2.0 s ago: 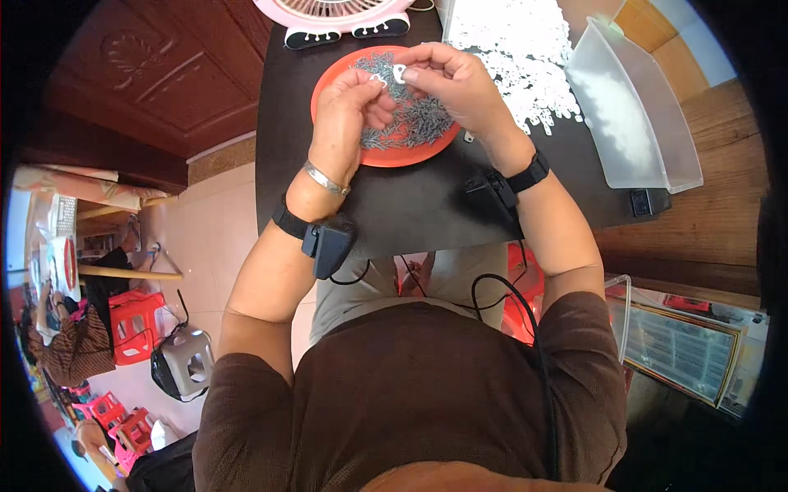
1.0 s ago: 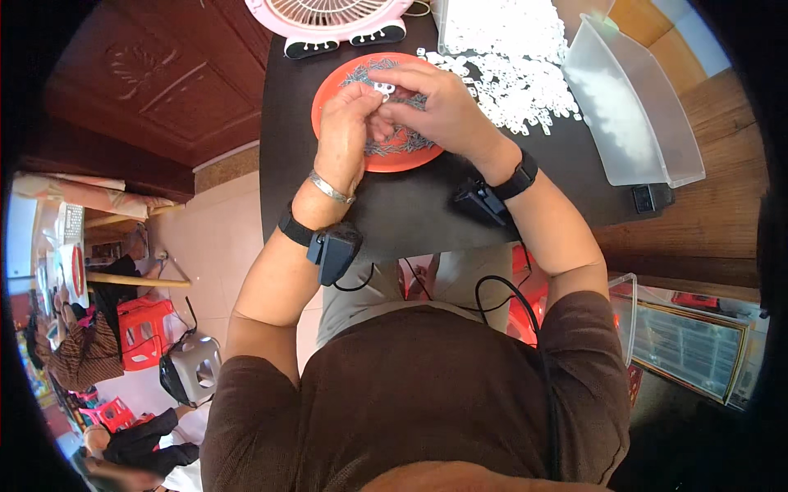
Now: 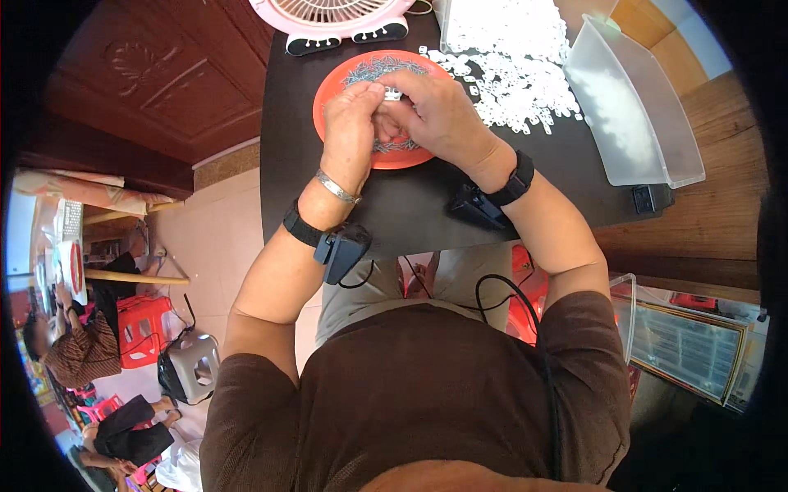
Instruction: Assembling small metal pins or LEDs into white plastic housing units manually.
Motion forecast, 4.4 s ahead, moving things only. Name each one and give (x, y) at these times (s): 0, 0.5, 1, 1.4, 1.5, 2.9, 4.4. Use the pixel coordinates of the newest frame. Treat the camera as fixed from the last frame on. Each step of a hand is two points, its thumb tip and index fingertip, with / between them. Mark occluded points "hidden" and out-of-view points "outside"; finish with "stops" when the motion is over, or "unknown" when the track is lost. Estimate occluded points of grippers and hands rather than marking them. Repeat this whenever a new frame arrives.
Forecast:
right hand: (388, 104)/(384, 88) (389, 92)/(389, 86) (592, 24)/(599, 20) (478, 90)/(477, 82) (478, 86)/(477, 82) (392, 68)/(387, 63) (397, 71)/(398, 80)

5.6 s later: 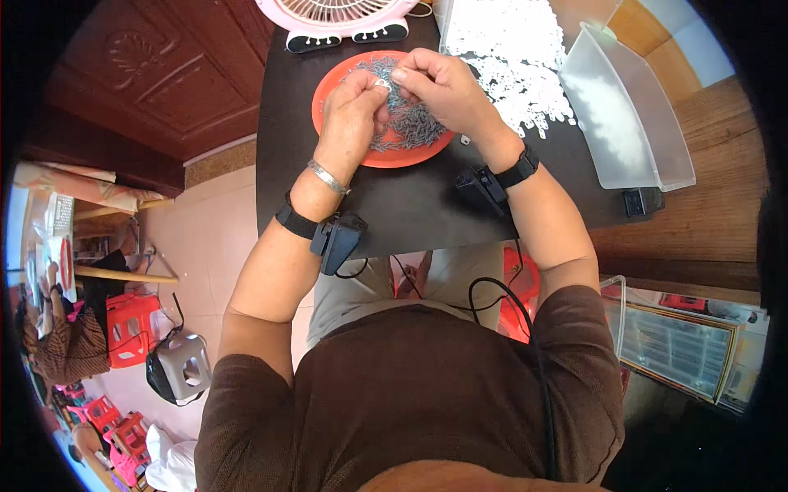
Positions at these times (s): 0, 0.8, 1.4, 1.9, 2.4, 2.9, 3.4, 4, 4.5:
small white plastic housing piece: hidden hidden hidden (394, 85) (385, 87) (396, 68) (391, 71) (386, 78) (392, 73)
right hand: (397, 77)/(402, 87) (391, 85)/(399, 91) (479, 77)/(491, 71) (404, 79)/(392, 76) (397, 86)/(389, 84) (406, 68)/(395, 63) (402, 70)/(390, 66) (393, 86)/(384, 75) (404, 71)/(396, 65)

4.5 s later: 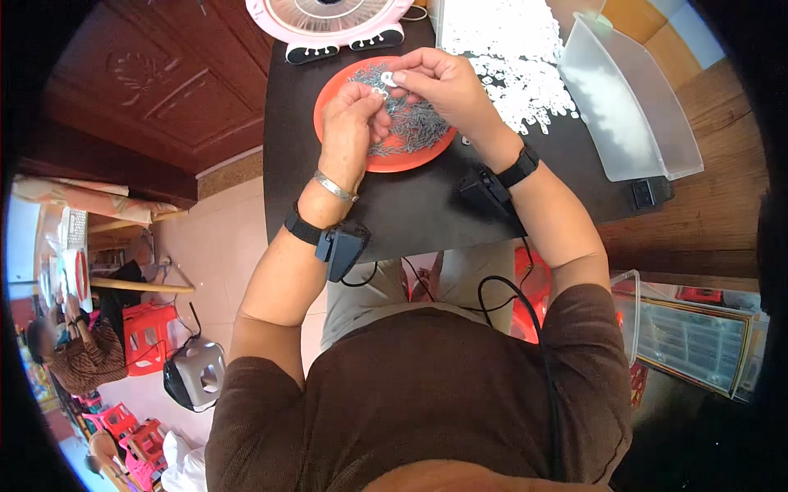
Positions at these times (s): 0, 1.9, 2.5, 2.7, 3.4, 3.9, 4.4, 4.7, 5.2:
small white plastic housing piece: (388, 79) (390, 96) (389, 93) (388, 87) hidden hidden hidden hidden hidden
small white plastic housing piece: hidden hidden hidden hidden hidden hidden (390, 95) (362, 83) (370, 85)
left hand: (376, 94)/(381, 101) (371, 92)/(386, 106) (372, 87)/(387, 101) (367, 85)/(379, 98) (368, 89)/(380, 101) (374, 89)/(384, 102) (395, 101)/(395, 110) (368, 85)/(374, 96) (373, 89)/(379, 100)
right hand: (399, 76)/(391, 70) (384, 107)/(380, 95) (383, 102)/(376, 90) (383, 100)/(379, 81) (476, 51)/(480, 48) (458, 68)/(463, 66) (397, 87)/(398, 94) (407, 126)/(402, 115) (402, 99)/(411, 101)

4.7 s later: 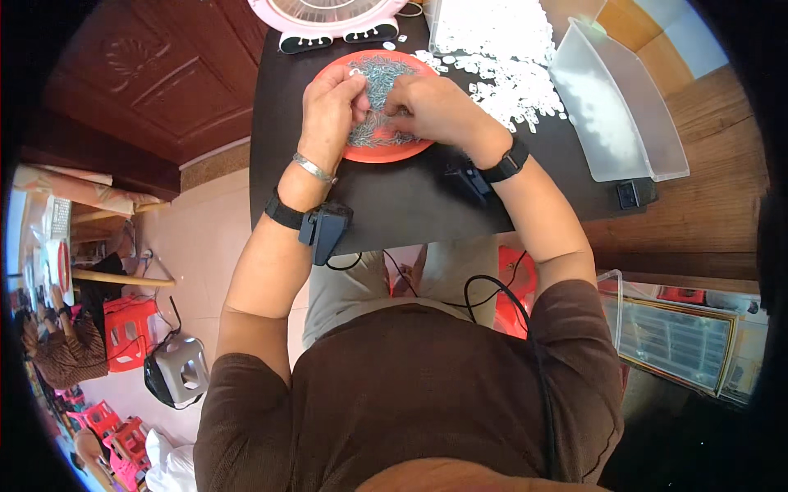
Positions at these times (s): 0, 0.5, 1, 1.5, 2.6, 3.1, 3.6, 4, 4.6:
small white plastic housing piece: (356, 74) (364, 77) (377, 81) (379, 84) (372, 80) stops
small white plastic housing piece: hidden hidden hidden hidden hidden hidden hidden (421, 59) (384, 79)
left hand: (361, 77)/(367, 88) (366, 81)/(371, 92) (377, 87)/(380, 99) (378, 88)/(382, 100) (372, 83)/(378, 96) (368, 82)/(372, 93) (370, 86)/(376, 97) (370, 84)/(379, 94) (367, 81)/(378, 91)
right hand: (397, 119)/(392, 108) (394, 92)/(403, 94) (399, 76)/(398, 77) (396, 82)/(396, 82) (394, 79)/(396, 80) (482, 58)/(479, 57) (472, 77)/(476, 72) (430, 62)/(426, 56) (396, 80)/(389, 72)

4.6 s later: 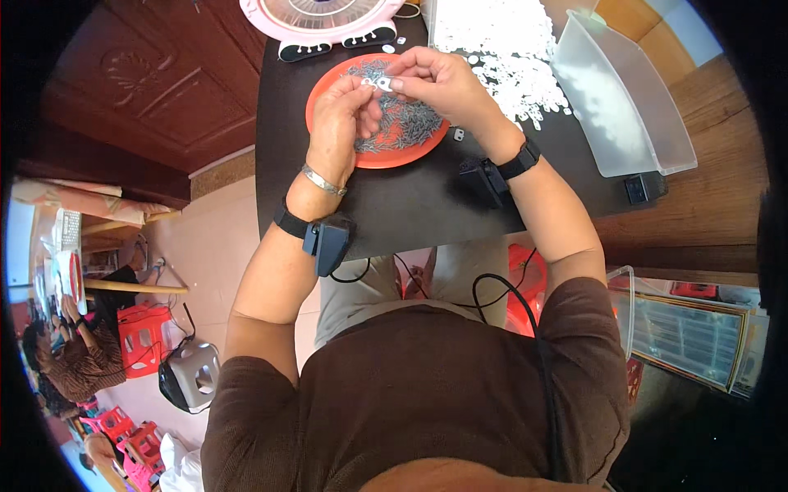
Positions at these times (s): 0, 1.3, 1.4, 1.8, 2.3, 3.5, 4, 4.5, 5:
small white plastic housing piece: (369, 82) (372, 91) (373, 91) (374, 91) (379, 93) (381, 100) stops
right hand: (396, 84)/(389, 76) (398, 79)/(389, 72) (399, 79)/(389, 72) (398, 82)/(388, 77) (396, 87)/(385, 82) (386, 109)/(368, 82) (384, 107)/(378, 85) (378, 108)/(374, 85) (380, 105)/(380, 92)

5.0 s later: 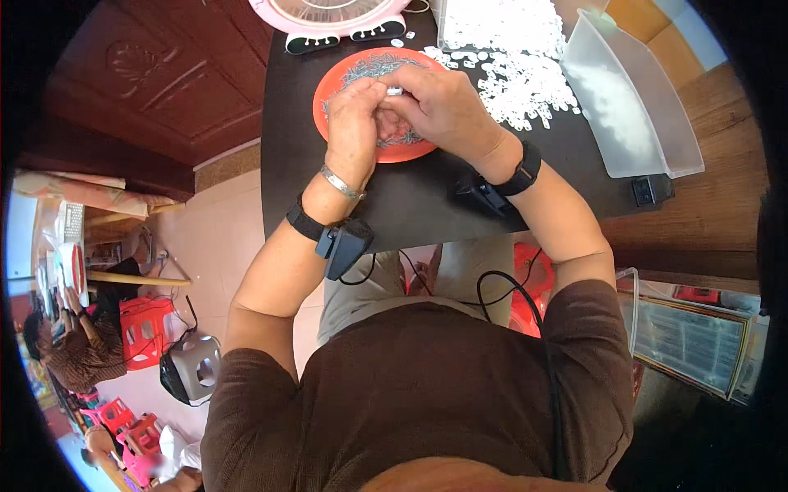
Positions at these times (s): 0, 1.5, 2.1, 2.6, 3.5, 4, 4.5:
small white plastic housing piece: hidden hidden hidden hidden (402, 61) (380, 81) (383, 82)
right hand: (388, 98)/(388, 86) (416, 48)/(406, 43) (433, 61)/(426, 58) (472, 75)/(467, 74) (408, 58)/(402, 57) (391, 77)/(384, 73) (392, 86)/(393, 76)

